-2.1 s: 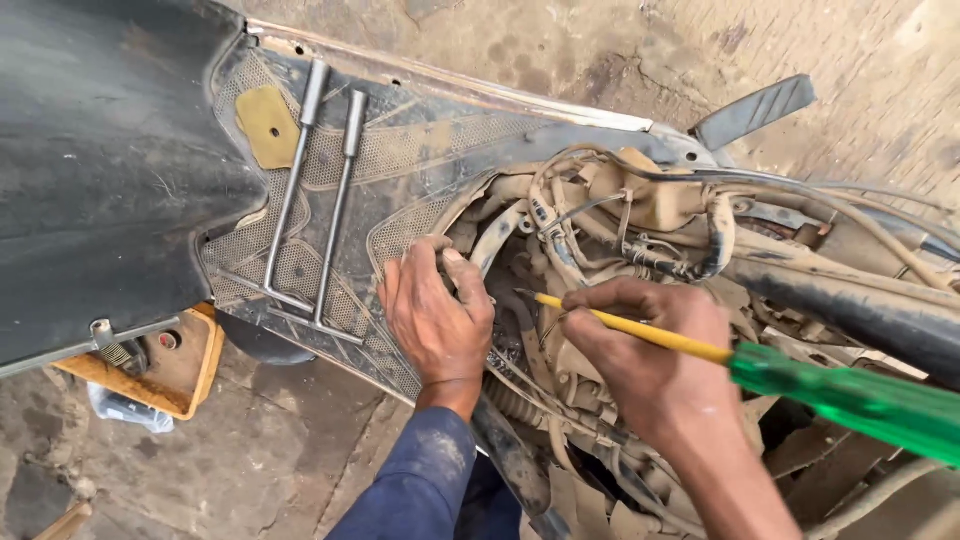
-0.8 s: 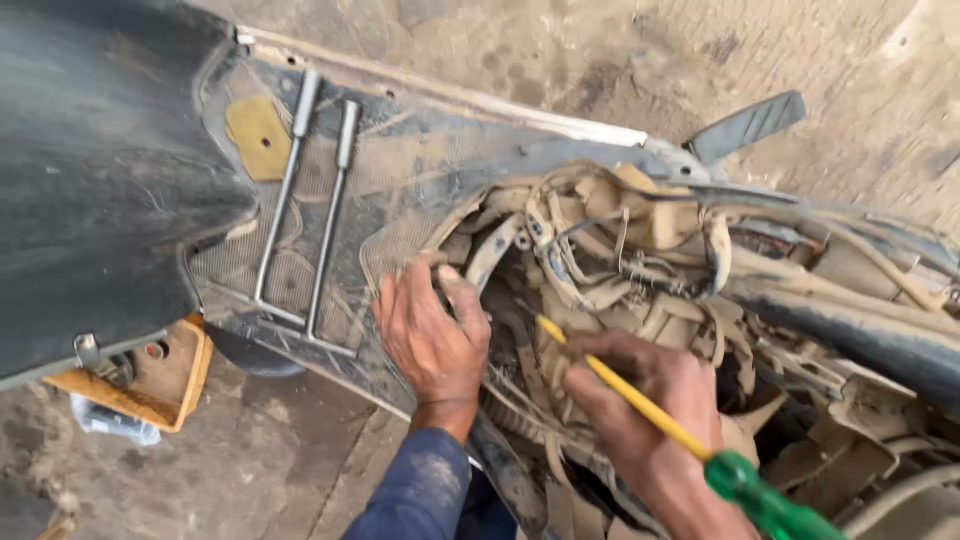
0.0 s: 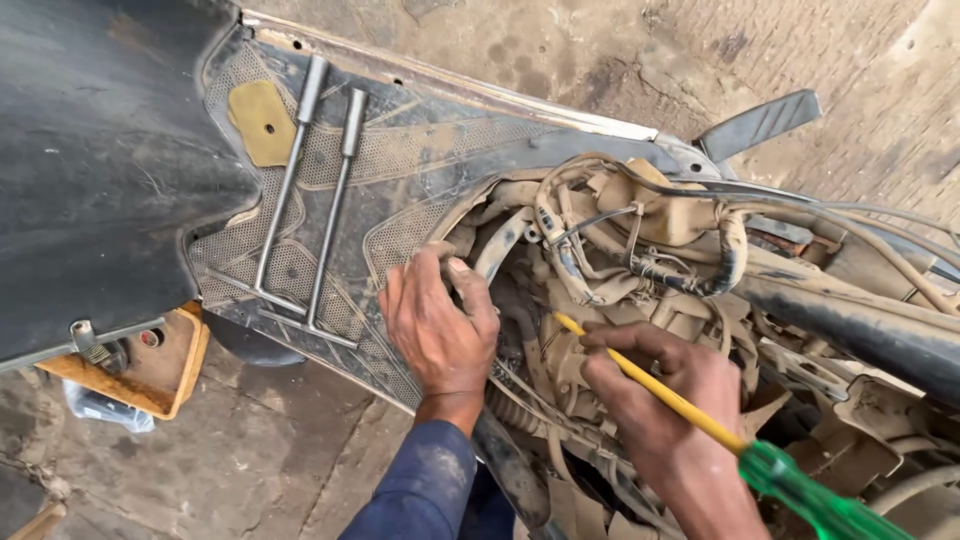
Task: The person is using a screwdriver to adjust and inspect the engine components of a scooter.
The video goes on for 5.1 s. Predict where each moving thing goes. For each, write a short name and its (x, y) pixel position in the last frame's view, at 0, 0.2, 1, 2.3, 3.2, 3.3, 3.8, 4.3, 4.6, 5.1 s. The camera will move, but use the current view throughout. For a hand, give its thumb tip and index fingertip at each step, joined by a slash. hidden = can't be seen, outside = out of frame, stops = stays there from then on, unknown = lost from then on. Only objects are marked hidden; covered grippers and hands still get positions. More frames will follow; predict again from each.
green-handled screwdriver with yellow shaft: (732, 442) (775, 447) (778, 439) (690, 473) (854, 401) (767, 385) (728, 428) (789, 409) (728, 348) (630, 316)
left hand: (460, 268)/(450, 252) (455, 262)/(449, 252) (454, 261)/(443, 247) (455, 258)/(449, 250) (448, 257)/(448, 249) (450, 261)/(449, 253) (448, 269)/(421, 256) (446, 255)/(442, 248) stops
right hand: (599, 356)/(601, 341) (607, 354)/(605, 336) (621, 362)/(611, 342) (598, 399)/(596, 376) (620, 341)/(620, 320) (588, 324)/(585, 304) (574, 336)/(577, 321) (587, 345)/(579, 322) (573, 322)/(573, 297) (549, 307)/(553, 289)

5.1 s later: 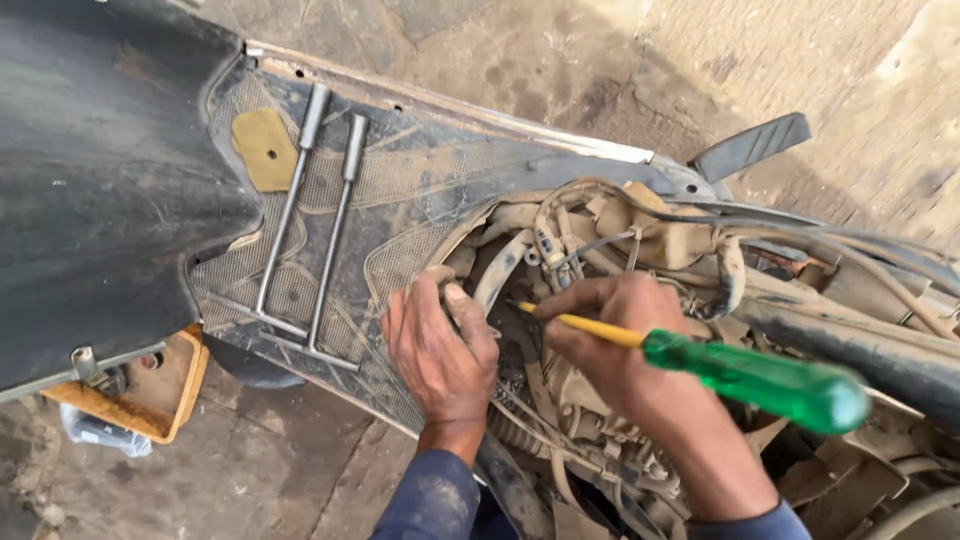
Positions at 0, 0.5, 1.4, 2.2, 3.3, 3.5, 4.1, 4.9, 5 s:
green-handled screwdriver with yellow shaft: (639, 341) (703, 324) (716, 374) (604, 503) (633, 490) (653, 487) (559, 484) (612, 464) (622, 482)
left hand: (456, 284)/(451, 274) (450, 283)/(445, 274) (451, 287)/(447, 275) (448, 297)/(444, 279) (445, 292)/(435, 261) (440, 295)/(433, 276) (447, 294)/(435, 260) stops
right hand: (558, 333)/(561, 313) (579, 312)/(576, 307) (582, 346)/(572, 331) (582, 462)/(582, 434) (547, 383)/(560, 360) (576, 392)/(585, 378) (527, 419)/(536, 392) (538, 378)/(546, 354) (535, 376)/(546, 351)

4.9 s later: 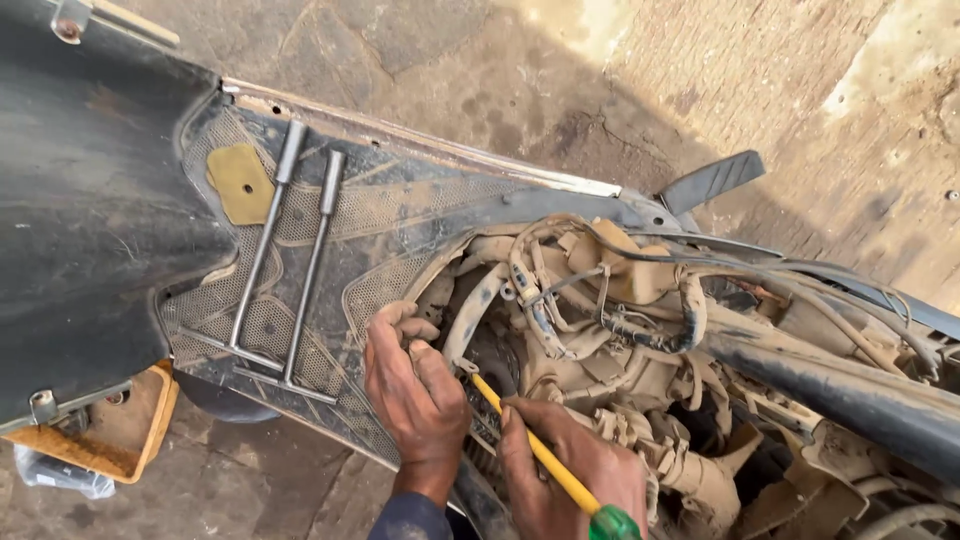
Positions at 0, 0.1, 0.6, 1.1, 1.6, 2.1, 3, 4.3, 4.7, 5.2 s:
green-handled screwdriver with yellow shaft: (585, 501) (596, 520) (564, 425) (603, 380) (554, 370) (666, 365) (620, 416) (716, 498) (686, 477) (637, 519)
right hand: (512, 415)/(520, 390) (509, 414)/(520, 387) (502, 365)/(510, 347) (507, 336)/(516, 329) (493, 352)/(491, 338) (564, 342)/(563, 344) (536, 373)/(536, 368) (594, 388)/(598, 389) (570, 379)/(574, 370) (566, 434)/(574, 394)

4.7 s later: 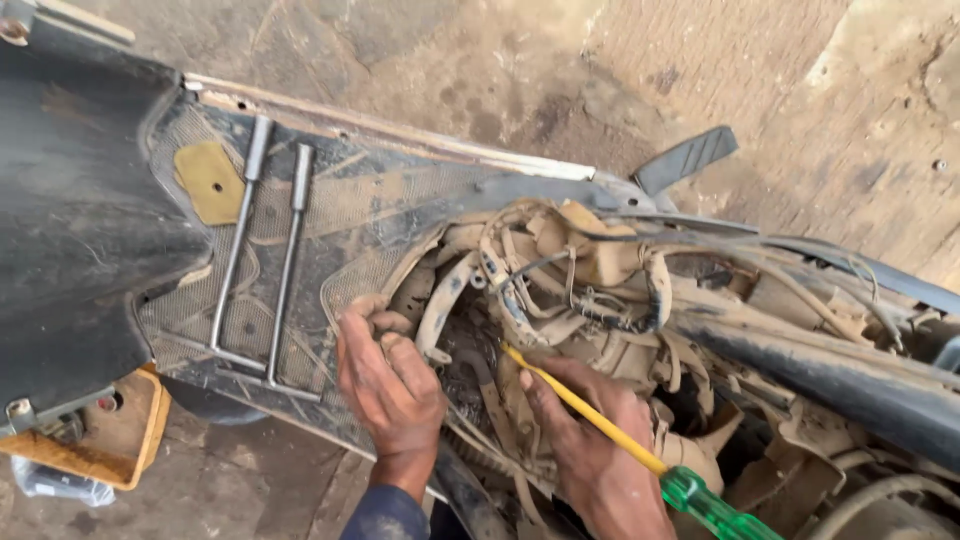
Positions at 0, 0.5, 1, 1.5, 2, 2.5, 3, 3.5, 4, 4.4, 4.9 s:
green-handled screwdriver with yellow shaft: (657, 467) (610, 511) (674, 528) (634, 529) (764, 383) (821, 505) outside outside outside outside outside
left hand: (392, 324)/(385, 301) (390, 332)/(385, 299) (397, 336)/(390, 304) (396, 338)/(391, 306) (395, 337)/(392, 308) (427, 351)/(408, 342) (511, 427)/(483, 383) (513, 453)/(501, 423) (494, 427)/(502, 405) (494, 428)/(501, 407) (469, 431)/(494, 411)
right hand: (541, 374)/(548, 364) (539, 428)/(547, 388) (557, 422)/(562, 403) (545, 442)/(552, 424) (571, 401)/(581, 393) (570, 414)/(582, 411) (580, 440)/(590, 417) (526, 460)/(526, 440) (517, 452)/(527, 437) (527, 450)/(529, 435) (504, 481)/(513, 463)

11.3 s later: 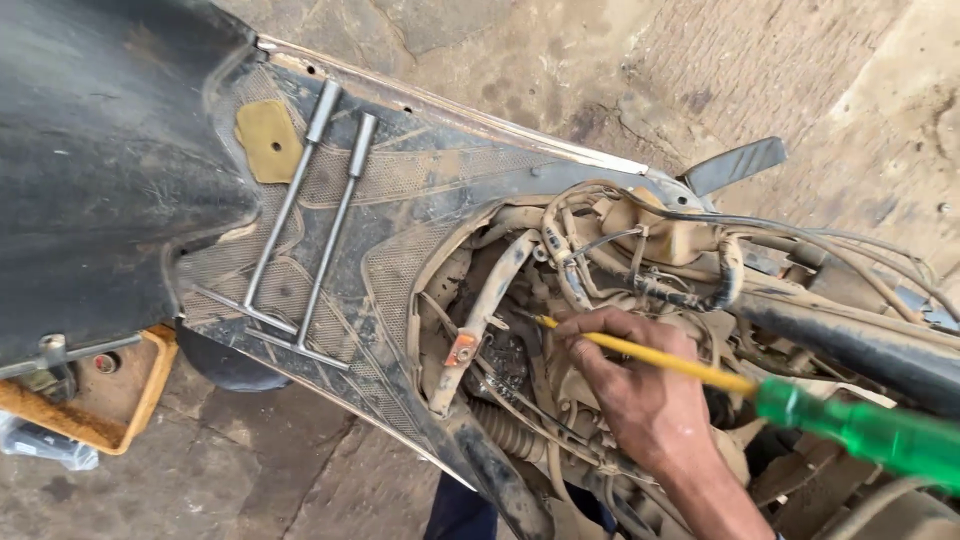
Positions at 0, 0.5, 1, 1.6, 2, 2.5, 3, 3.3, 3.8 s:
green-handled screwdriver with yellow shaft: (744, 387) (741, 386) (718, 385) (759, 352) (676, 329) (673, 281) (678, 291) (667, 289) (653, 329)
right hand: (578, 344)/(566, 329) (577, 344)/(567, 330) (567, 332)/(564, 317) (569, 317)/(566, 316) (560, 306)/(558, 301) (556, 295)/(553, 292) (545, 302)/(538, 300) (547, 303)/(540, 302) (536, 328)/(528, 321)

